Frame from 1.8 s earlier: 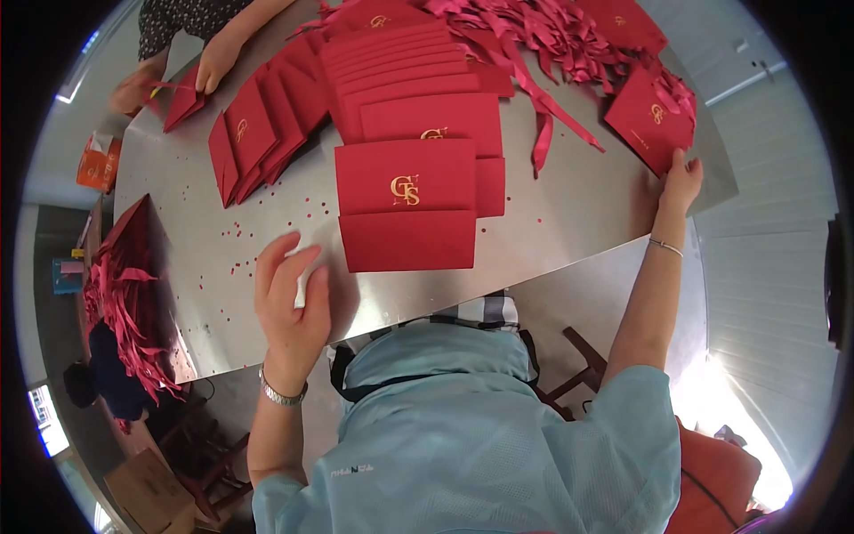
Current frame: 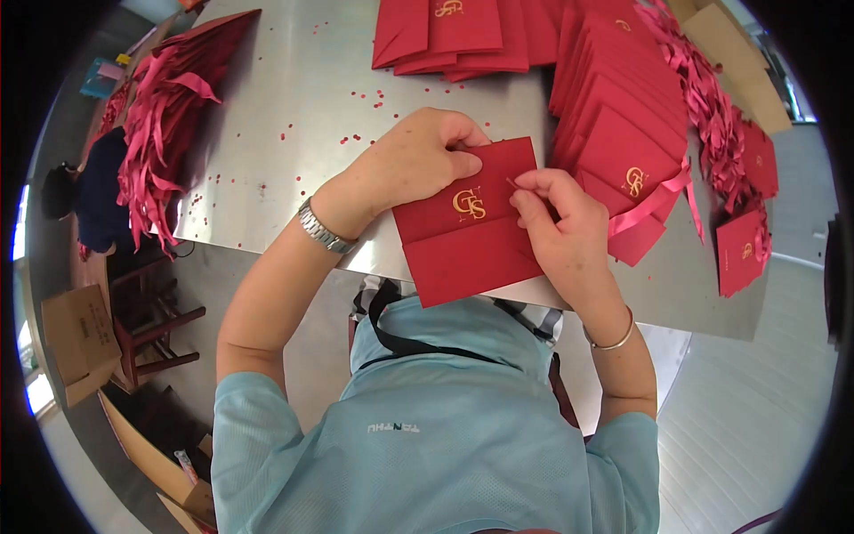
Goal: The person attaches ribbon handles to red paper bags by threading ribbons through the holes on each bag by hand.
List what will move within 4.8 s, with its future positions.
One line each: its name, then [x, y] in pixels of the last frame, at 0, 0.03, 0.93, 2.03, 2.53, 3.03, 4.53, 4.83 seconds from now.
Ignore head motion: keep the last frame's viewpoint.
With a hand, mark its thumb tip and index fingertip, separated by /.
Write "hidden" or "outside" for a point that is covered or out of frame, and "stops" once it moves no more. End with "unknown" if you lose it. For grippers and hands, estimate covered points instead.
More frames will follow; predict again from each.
red paper bag with gold logo: [470, 223] [472, 223] [475, 228] [469, 228] [438, 235] [407, 254] [459, 234] [466, 235]
pink ribbon: [646, 207] [646, 209] [630, 226] [622, 226] [588, 198] [585, 192] [523, 201] [508, 212]
left hand: [480, 168]/[482, 160] [480, 170]/[483, 162] [476, 175]/[495, 162] [463, 167]/[478, 157] [428, 151]/[438, 138] [397, 151]/[411, 143] [427, 189]/[415, 178] [433, 195]/[422, 185]
right hand: [518, 195]/[522, 187] [519, 193]/[523, 186] [505, 182]/[518, 185] [499, 170]/[504, 168] [437, 167]/[451, 146] [419, 199]/[407, 175] [627, 360]/[638, 286] [533, 297]/[541, 283]

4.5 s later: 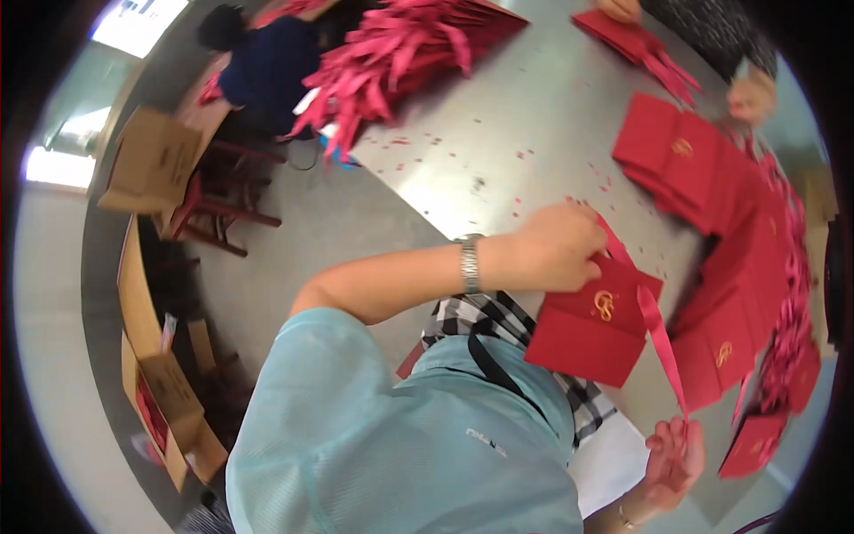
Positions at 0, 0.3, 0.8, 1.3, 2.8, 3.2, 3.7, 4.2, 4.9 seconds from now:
red paper bag with gold logo: [595, 318] [600, 321] [589, 320] [595, 323] [599, 299] [593, 299] [593, 299] [585, 296] [593, 291]
pink ribbon: [653, 320] [642, 325] [617, 251] [642, 301] [630, 296] [618, 322] [581, 260] [563, 255] [555, 210]
left hand: [591, 269]/[585, 254] [592, 276]/[586, 263] [575, 280]/[583, 262] [564, 272]/[575, 270] [544, 264]/[551, 265] [542, 244]/[548, 247] [544, 172]/[556, 163] [557, 174]/[554, 168] [428, 236]/[416, 199]
right hand: [656, 471]/[690, 421] [636, 394]/[648, 387] [609, 297]/[608, 295] [588, 305]/[593, 313] [584, 328]/[593, 305] [569, 353]/[651, 306] [568, 354]/[634, 306] [565, 355]/[615, 307] [580, 364]/[596, 323]

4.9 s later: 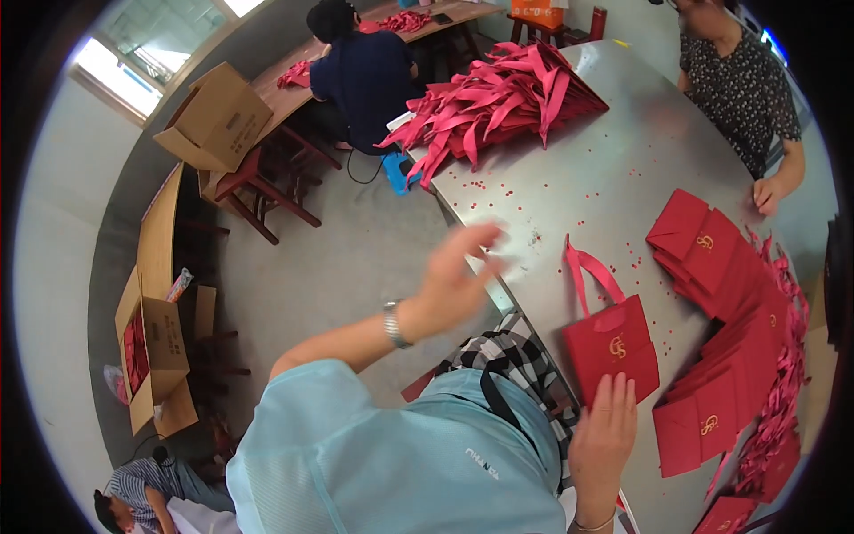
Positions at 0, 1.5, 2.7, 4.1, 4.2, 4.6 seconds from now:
red paper bag with gold logo: [611, 352] [611, 370] [624, 383] [609, 386] stops
pink ribbon: [596, 278] [652, 294] [657, 303] [650, 286] [656, 290] [626, 305]
pink ribbon: [718, 474] [721, 463] [697, 443] [692, 436] [690, 441] [649, 368]
left hand: [495, 269]/[497, 235] [631, 340]/[647, 320] [641, 361]/[646, 356] [650, 355]/[648, 362] [647, 351]/[648, 356] [625, 280]/[624, 281]
right hand: [585, 414]/[608, 380] [693, 499]/[691, 502] [655, 385]/[660, 385] [642, 372]/[663, 363] [637, 373]/[661, 360] [627, 377]/[658, 345]

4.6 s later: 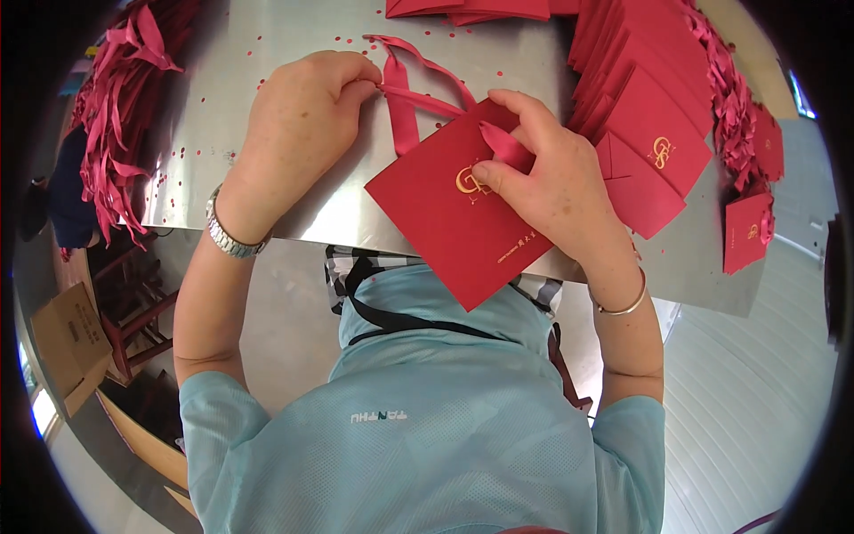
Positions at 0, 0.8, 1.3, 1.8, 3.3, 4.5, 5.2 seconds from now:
red paper bag with gold logo: [474, 203] [481, 187] [483, 177] [483, 179] [468, 171] [451, 156] [450, 168]
pink ribbon: [399, 96] [395, 62] [392, 58] [411, 44] [390, 55] [368, 56] [372, 61]
pink ribbon: [502, 142] [558, 143] [561, 134] [520, 113] [507, 108] [484, 90] [481, 99]
left hand: [360, 78]/[365, 77] [418, 161]/[409, 143] [421, 150]/[416, 132] [434, 143]/[425, 120] [391, 173]/[406, 159] [385, 169]/[393, 155] [384, 183]/[397, 156]
right hand: [486, 170]/[494, 101] [683, 253]/[683, 226] [752, 263]/[742, 228] [471, 179]/[472, 166] [436, 171]/[445, 173] [423, 179]/[436, 182] [423, 168]/[436, 178]

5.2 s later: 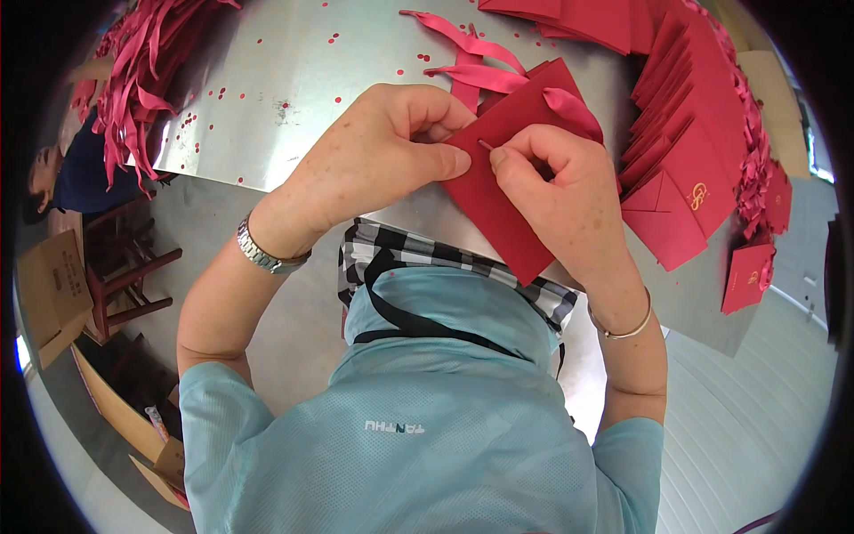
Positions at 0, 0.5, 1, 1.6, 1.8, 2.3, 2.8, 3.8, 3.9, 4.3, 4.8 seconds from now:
red paper bag with gold logo: [523, 167] [513, 171] [513, 162] [503, 137] [501, 138] [495, 136] [494, 139] [486, 121] [443, 95] [795, 281] [742, 271]
pink ribbon: [467, 44] [445, 34] [417, 56] [389, 50] [384, 47] [403, 83] [405, 52] [423, 26] hidden hidden hidden
pink ribbon: [568, 109] [567, 94] [532, 82] [544, 124] [466, 104] [463, 110] [467, 108] [519, 102] [440, 26] [811, 265] [760, 275]
left hand: [452, 167]/[468, 144] [466, 141]/[478, 138] [459, 153]/[457, 153] [392, 129]/[396, 126] [285, 69]/[296, 56] [385, 49]/[398, 45] [408, 81]/[402, 69] [353, 164]/[338, 133] [324, 154]/[314, 102] [676, 211]/[696, 130] [551, 114]/[565, 103]
right hand: [500, 160]/[507, 173] [499, 146]/[505, 147] [523, 177]/[539, 168] [522, 233]/[545, 179] [520, 233]/[542, 177] [520, 235]/[542, 179] [522, 236]/[543, 179] [509, 234]/[554, 173] [575, 232]/[670, 178] [766, 311]/[769, 306] [713, 259]/[741, 268]

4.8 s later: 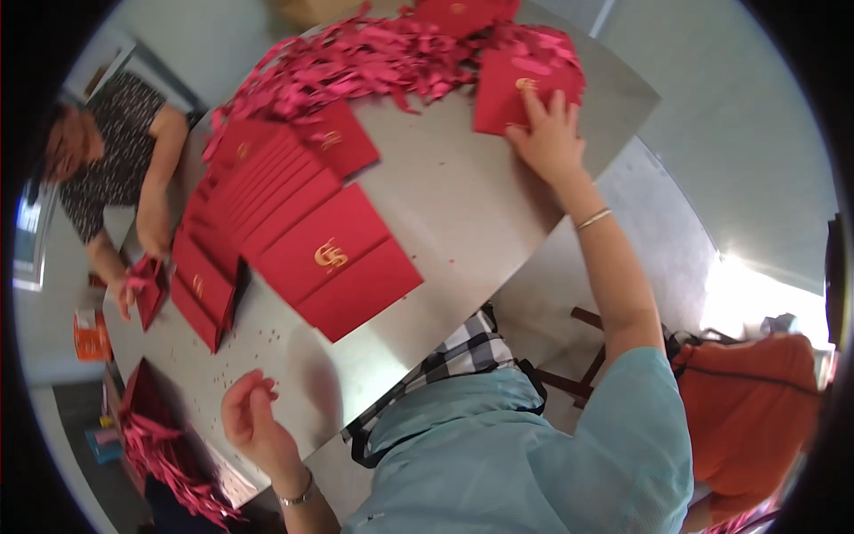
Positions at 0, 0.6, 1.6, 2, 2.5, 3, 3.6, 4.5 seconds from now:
red paper bag with gold logo: [339, 263] [339, 264] [324, 343] [329, 362] [340, 365] [335, 367] [339, 365] [338, 378]
pink ribbon: hidden [408, 95] [351, 222] [352, 262] [338, 264] [318, 282] [325, 274] [326, 279]
left hand: [254, 390]/[250, 378] [311, 279]/[272, 246] [286, 334]/[271, 315] [293, 343]/[295, 326] [297, 349]/[301, 330] [290, 350]/[294, 338] [297, 352]/[301, 330] [297, 354]/[289, 327]
right hand: [510, 130]/[529, 87] [502, 107]/[522, 72] [389, 300]/[352, 287] [306, 338]/[303, 329] [307, 331]/[310, 326] [302, 334]/[299, 333] [304, 330]/[300, 326] [297, 337]/[284, 324]

